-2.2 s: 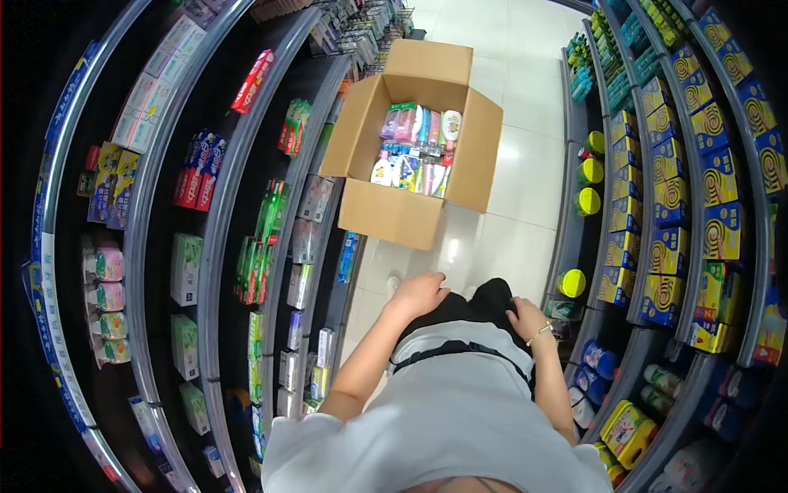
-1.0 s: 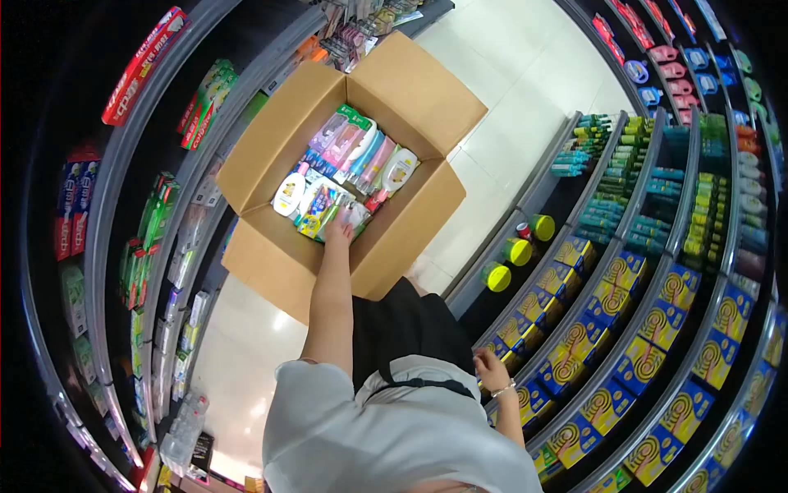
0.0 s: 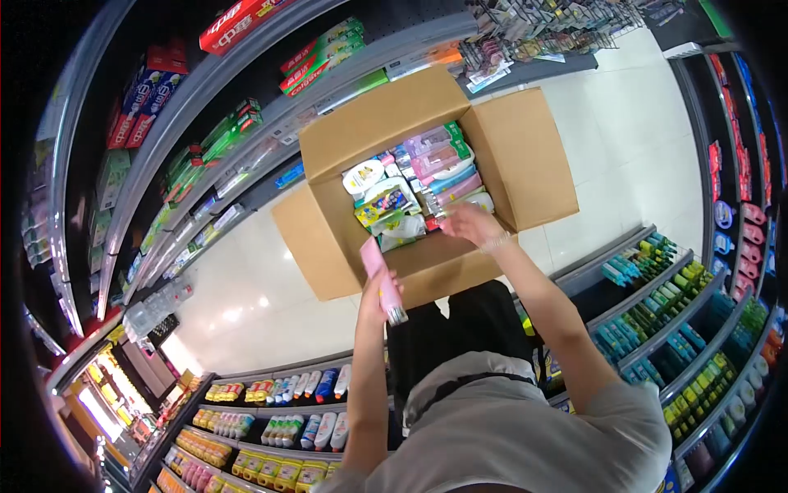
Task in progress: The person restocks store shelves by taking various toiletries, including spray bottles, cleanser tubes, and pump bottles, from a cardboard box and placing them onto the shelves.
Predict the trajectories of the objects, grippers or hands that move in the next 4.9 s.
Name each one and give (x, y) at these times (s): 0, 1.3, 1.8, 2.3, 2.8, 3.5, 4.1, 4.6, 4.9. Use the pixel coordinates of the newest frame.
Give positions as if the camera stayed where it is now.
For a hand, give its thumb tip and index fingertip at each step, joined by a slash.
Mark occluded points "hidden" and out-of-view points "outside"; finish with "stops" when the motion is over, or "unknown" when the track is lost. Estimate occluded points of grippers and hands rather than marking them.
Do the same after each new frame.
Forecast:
pink cleanser tube: (383, 280) (396, 334) (385, 328) (627, 314) (692, 353) (742, 308) (727, 357) (718, 374) (719, 367)
pink cleanser tube: (457, 191) (436, 194) (546, 359) (664, 374) (684, 405) (730, 355) (695, 385) (732, 430) hidden
left hand: (380, 269)/(386, 268) (403, 323)/(401, 319) (368, 289)/(392, 277) (605, 287)/(596, 299) (688, 324)/(682, 332) (734, 298)/(730, 296) (715, 348)/(714, 343) (705, 366)/(703, 363) (709, 357)/(703, 360)
right hand: (454, 208)/(448, 208) (441, 191)/(444, 204) (535, 373)/(525, 348) (669, 377)/(665, 371) (685, 407)/(685, 401) (736, 347)/(733, 346) (701, 374)/(698, 377) (732, 424)/(725, 431) unknown

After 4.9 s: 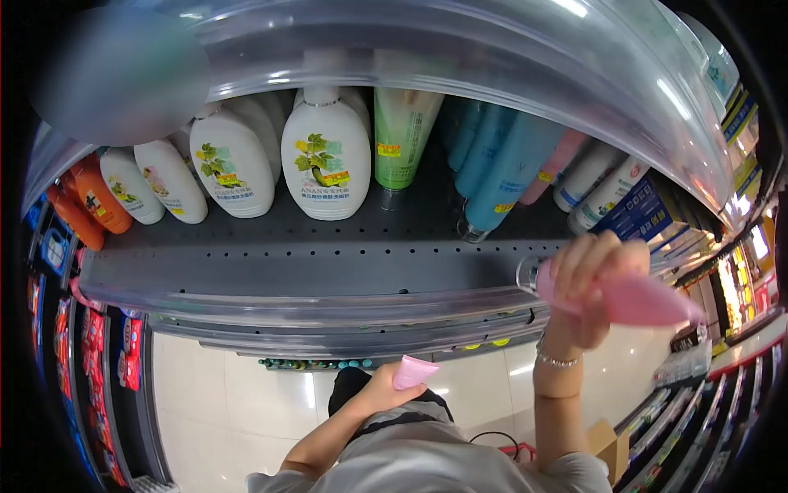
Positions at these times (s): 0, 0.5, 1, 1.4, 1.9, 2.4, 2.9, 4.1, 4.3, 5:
pink cleanser tube: (411, 375) (392, 381) (379, 380) (378, 381) (387, 383) (401, 387) (393, 386) (508, 384) (615, 375) (589, 213)
pink cleanser tube: (612, 296) (570, 224) (551, 222) (616, 225) (580, 200) (584, 203) (564, 187) (570, 182) stops
left hand: (423, 389)/(424, 372) (407, 395)/(407, 379) (392, 396)/(394, 382) (390, 396)/(390, 384) (399, 398)/(397, 387) (409, 401)/(410, 386) (402, 399)/(403, 386) (453, 393)/(457, 340) (433, 383)/(436, 361) (404, 364)/(408, 361)
right hand: (603, 303)/(610, 269) (510, 221)/(529, 203) (487, 220)/(516, 200) (568, 210)/(585, 200) (548, 220)/(581, 193) (549, 238)/(578, 212) (536, 214)/(565, 199) (460, 399)/(482, 364) (557, 374)/(595, 334) (557, 248)/(581, 219)

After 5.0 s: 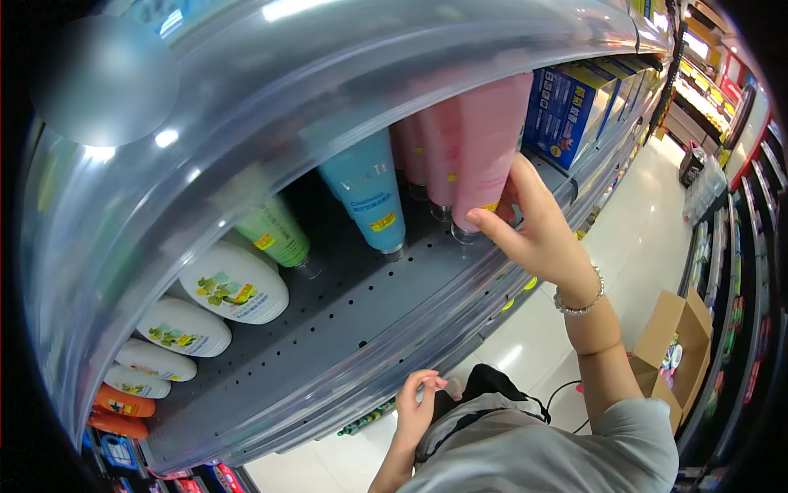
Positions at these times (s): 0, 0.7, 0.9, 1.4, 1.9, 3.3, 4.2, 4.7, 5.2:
pink cleanser tube: (486, 154) (478, 150) (469, 154) stops
white bottle with pink cap: hidden hidden hidden hidden (644, 372) (644, 372) (665, 363) (710, 338) (706, 310)
pale green cleanser tube: hidden hidden hidden hidden hidden (647, 374) (659, 377) (706, 357) (666, 320)
left hand: (432, 380)/(434, 374) (449, 380)/(452, 376) (460, 372)/(463, 368) (576, 323)/(580, 323) (674, 314)/(675, 316) (667, 326)/(673, 333) (667, 330)/(672, 335) (707, 337)/(707, 343) (703, 305)/(696, 325)
right hand: (475, 213)/(482, 165) (483, 228)/(506, 148) (560, 232)/(581, 175) (646, 336)/(647, 331) (655, 344)/(657, 344) (647, 355)/(648, 359) (668, 357)/(669, 364) (714, 350)/(714, 356) (675, 345)/(674, 338)

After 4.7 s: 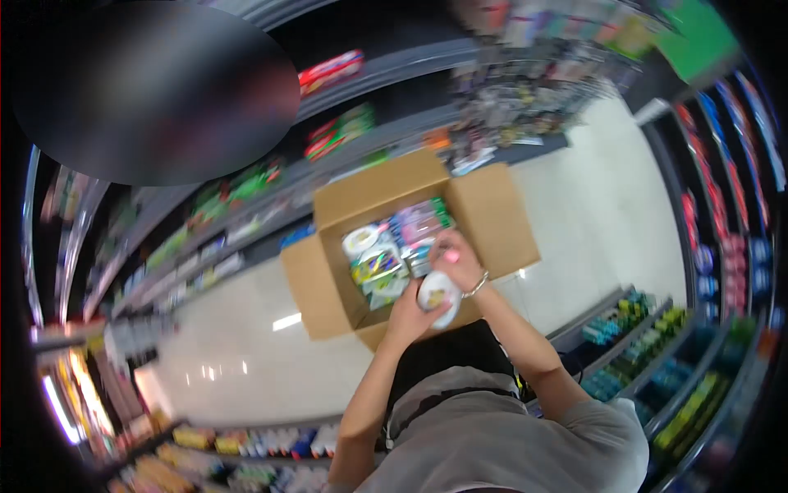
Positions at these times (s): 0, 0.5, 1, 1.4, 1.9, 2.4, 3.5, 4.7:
white bottle with pink cap: (438, 295) (479, 371) (557, 302) (658, 283) (734, 284) hidden hidden hidden
pale green cleanser tube: (435, 255) (545, 384) (580, 367) (628, 354) (655, 332) (677, 331) (672, 342) (718, 357)
left hand: (448, 305)/(426, 280) (477, 381)/(485, 348) (560, 281)/(562, 287) (661, 275)/(655, 275) (737, 282)/(734, 278) unknown
right hand: (431, 263)/(434, 251) (588, 360)/(579, 367) (615, 341)/(604, 349) (651, 347)/(642, 349) (657, 350)/(658, 341) (673, 348)/(675, 341) (663, 368)/(669, 353) (715, 340)/(710, 356)

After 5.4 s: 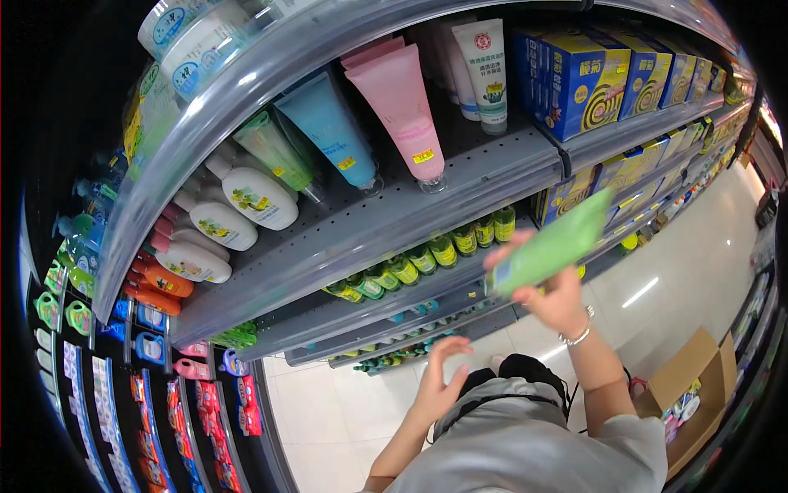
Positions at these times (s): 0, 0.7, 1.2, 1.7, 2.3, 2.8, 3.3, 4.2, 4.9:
pale green cleanser tube: (550, 248) (469, 89) (466, 90) (462, 93) (465, 98) (465, 98) hidden hidden hidden
left hand: (463, 367)/(447, 337) (490, 394)/(482, 379) (493, 390)/(484, 376) (494, 387)/(488, 372) (484, 402)/(479, 388) (481, 401)/(482, 386) (615, 400)/(620, 388) (694, 322)/(695, 317) (702, 295)/(702, 292)
right hand: (513, 295)/(511, 243) (465, 144)/(491, 116) (463, 147)/(489, 118) (460, 150)/(485, 118) (534, 191)/(561, 150) (561, 421)/(571, 411) (624, 419)/(628, 416) (669, 366)/(668, 367) (649, 404)/(652, 416)

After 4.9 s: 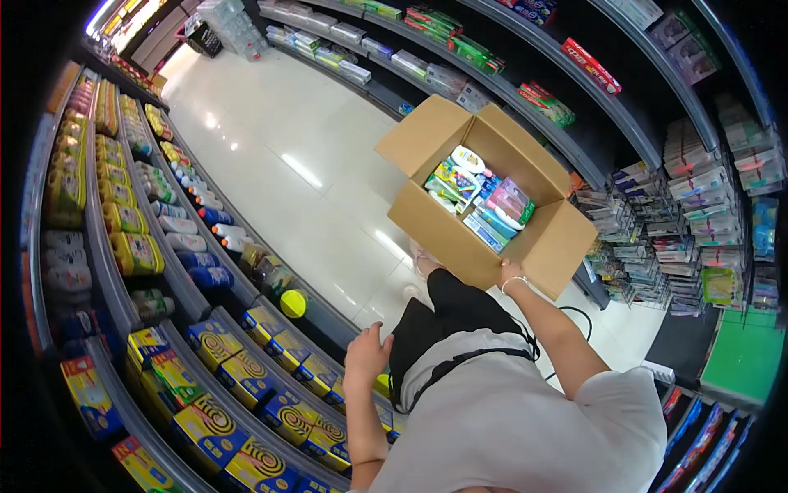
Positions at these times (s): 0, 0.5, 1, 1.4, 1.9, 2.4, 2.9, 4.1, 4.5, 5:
yellow cleanser tube: hidden (481, 241) (482, 239) (477, 250) (467, 192) (423, 186) (409, 211) (405, 154) (473, 157) (547, 338)
shiny green and silver tube: hidden hidden hidden hidden hidden hidden (455, 193) (538, 209) (510, 327) (516, 477)
left hand: (391, 337)/(378, 325) (430, 243)/(421, 230) (460, 204)/(454, 192) (444, 202)/(437, 197) (438, 175)/(444, 202) (428, 178)/(424, 183) (415, 203)/(412, 208) (420, 141)/(417, 150) (496, 164)/(491, 167) (561, 342)/(555, 340)
right hand: (496, 277)/(506, 261) (489, 271)/(493, 267) (476, 240)/(479, 242) (471, 243)/(469, 244) (475, 200)/(466, 189) (461, 196)/(458, 190) (448, 200)/(449, 192) (541, 202)/(536, 196) (523, 318)/(511, 317) (528, 472)/(523, 468)

